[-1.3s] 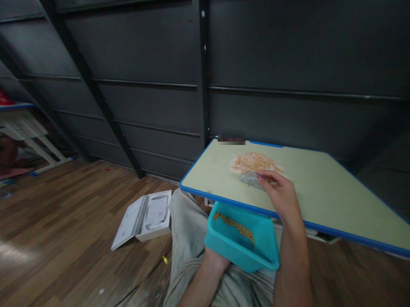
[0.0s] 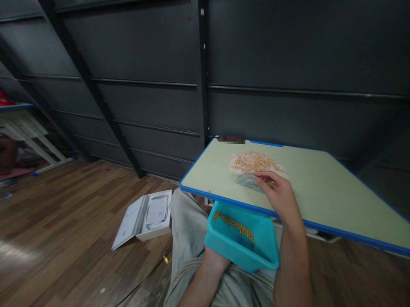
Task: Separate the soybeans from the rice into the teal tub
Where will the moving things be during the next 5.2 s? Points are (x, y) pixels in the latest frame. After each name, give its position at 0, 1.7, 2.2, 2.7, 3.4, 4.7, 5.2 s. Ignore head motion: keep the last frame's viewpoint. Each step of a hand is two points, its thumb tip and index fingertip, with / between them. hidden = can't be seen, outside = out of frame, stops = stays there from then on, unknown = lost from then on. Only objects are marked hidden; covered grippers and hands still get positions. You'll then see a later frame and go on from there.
teal plastic tub: (242, 237) (243, 236) (242, 236) (236, 231) (208, 225) hidden (242, 237)
clear plastic protractor: (249, 180) (251, 178) (246, 181) (244, 181) (206, 182) (258, 175) (256, 176)
left hand: (224, 211)/(236, 205) (221, 207)/(239, 200) (223, 209)/(238, 200) (217, 208)/(232, 203) (195, 201)/(213, 193) unknown
right hand: (257, 179)/(254, 175) (260, 177)/(257, 173) (255, 180)/(251, 176) (254, 181)/(250, 176) (216, 183)/(211, 178) (266, 176)/(265, 174) (264, 176)/(264, 175)

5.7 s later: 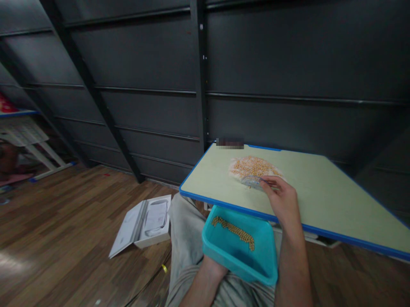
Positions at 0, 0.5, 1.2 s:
left hand: (222, 221)/(235, 217) (221, 224)/(234, 224) (221, 224)/(231, 226)

